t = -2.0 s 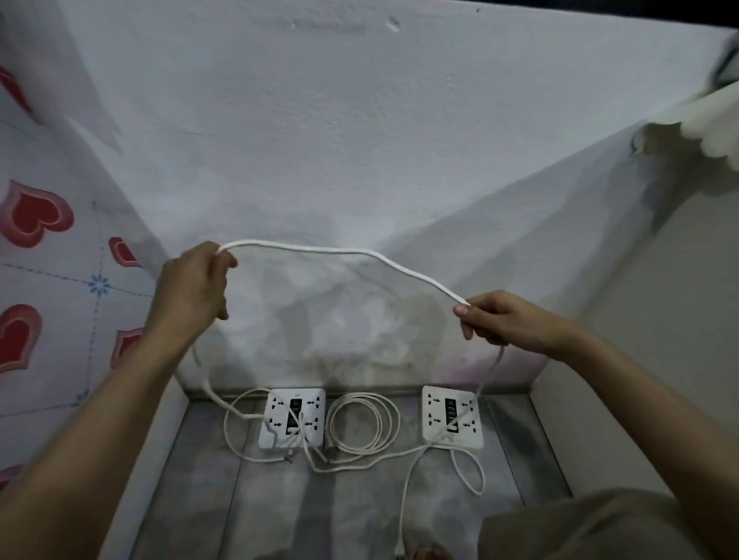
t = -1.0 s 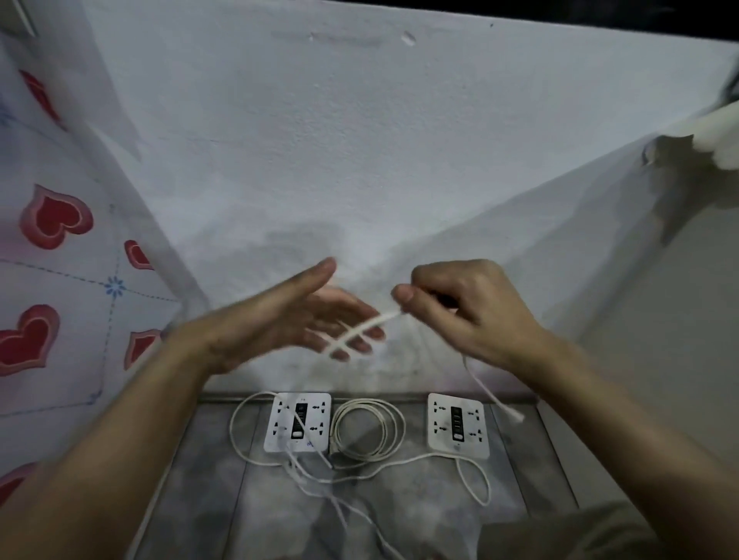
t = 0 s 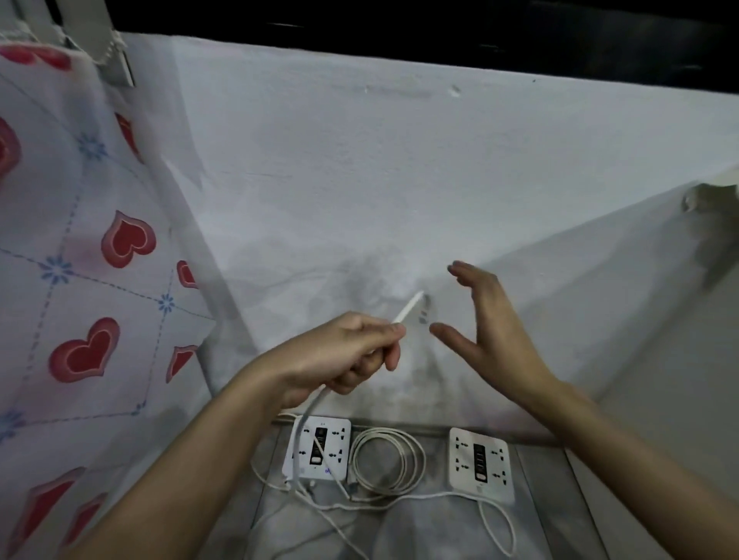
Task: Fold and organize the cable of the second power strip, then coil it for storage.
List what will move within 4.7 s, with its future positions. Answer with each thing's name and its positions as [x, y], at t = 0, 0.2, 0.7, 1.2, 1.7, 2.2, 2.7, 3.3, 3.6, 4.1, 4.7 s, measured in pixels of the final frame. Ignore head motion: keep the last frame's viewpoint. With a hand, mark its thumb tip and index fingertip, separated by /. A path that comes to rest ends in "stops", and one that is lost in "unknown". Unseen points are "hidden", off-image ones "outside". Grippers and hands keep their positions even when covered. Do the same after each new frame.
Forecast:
white power cable with plug: [402, 316] [408, 297] [406, 298] [403, 318] [371, 341] [356, 336] [437, 311] [397, 309] [374, 326] [330, 273] [299, 155]
left hand: [407, 320]/[395, 358] [377, 286]/[369, 324] [378, 332]/[377, 312] [419, 322]/[429, 349] [348, 254]/[370, 270] [224, 182]/[225, 189] [395, 297]/[419, 338] [441, 360]/[458, 352] [405, 319]/[433, 319] [305, 224]/[324, 225] outside
right hand: [434, 325]/[446, 278] [426, 331]/[423, 347] [450, 306]/[462, 311] [469, 282]/[487, 251] [394, 379]/[390, 437] [444, 418]/[455, 444] [486, 300]/[483, 325] [426, 299]/[430, 334] [394, 302]/[403, 330] [388, 330]/[395, 367] [469, 363]/[490, 389]

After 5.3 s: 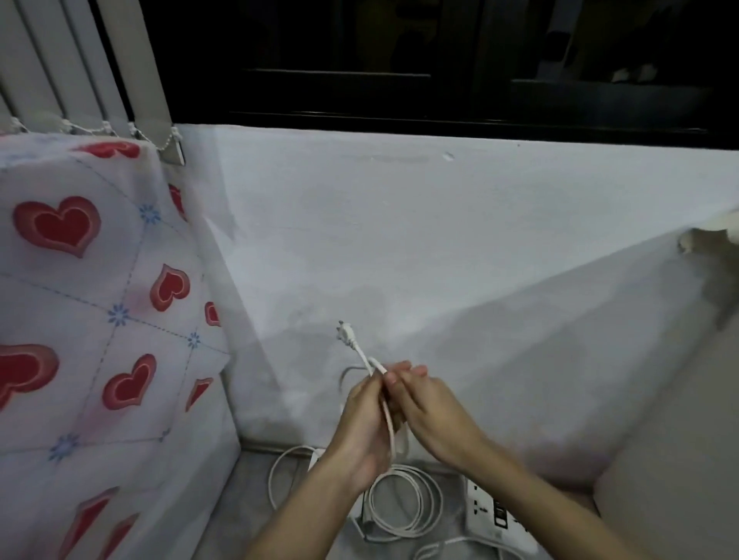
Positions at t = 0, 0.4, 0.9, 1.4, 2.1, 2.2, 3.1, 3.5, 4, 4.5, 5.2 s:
white power cable with plug: [387, 404] [377, 379] [296, 199] [312, 201] [384, 381] [374, 361] [317, 294] [319, 295] [429, 460] [456, 444] [473, 428]
left hand: [389, 368]/[415, 367] [376, 341]/[392, 345] [279, 127]/[287, 132] [339, 153]/[349, 187] [375, 339]/[392, 340] [362, 319]/[379, 320] [300, 243]/[312, 244] [330, 259]/[344, 274] [432, 442]/[449, 443] [454, 413]/[480, 423] [523, 433]/[535, 437]
right hand: [384, 373]/[375, 387] [394, 367]/[400, 399] [472, 389]/[480, 419] [509, 351]/[517, 382] [407, 385]/[422, 415] [415, 399]/[434, 428] [456, 426]/[452, 441] [464, 406]/[462, 428] [445, 444]/[445, 434] [476, 416]/[470, 426] [483, 413]/[490, 455]

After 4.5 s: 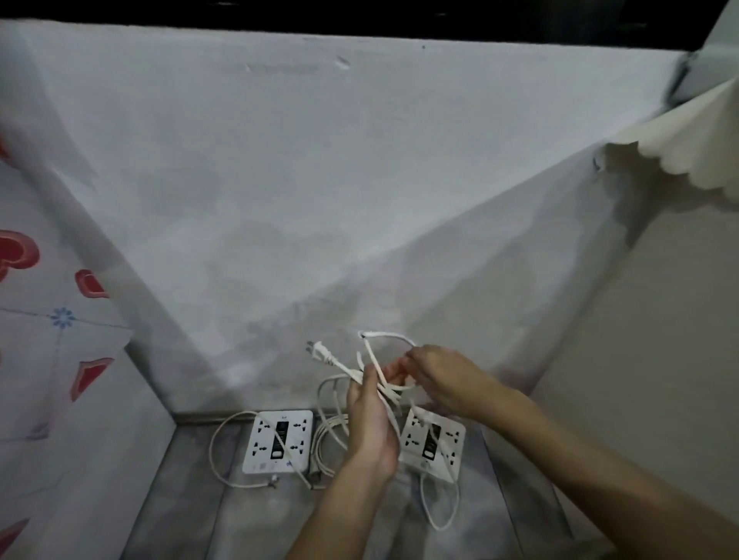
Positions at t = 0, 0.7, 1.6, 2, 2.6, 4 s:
white power cable with plug: [381, 390] [395, 373] [497, 446] [491, 471] [485, 463] [502, 446]
square white power strip: [432, 442] [432, 442] [435, 435] stops
left hand: [377, 361]/[405, 367] [444, 371]/[457, 374] [432, 474]/[428, 459] [448, 480]/[447, 492] [503, 430]/[504, 422] [437, 453]/[411, 431]
right hand: [398, 360]/[396, 371] [401, 357]/[411, 398] [521, 448]/[511, 451] [517, 467]/[509, 472] [504, 458]/[528, 459] [484, 472]/[476, 448]

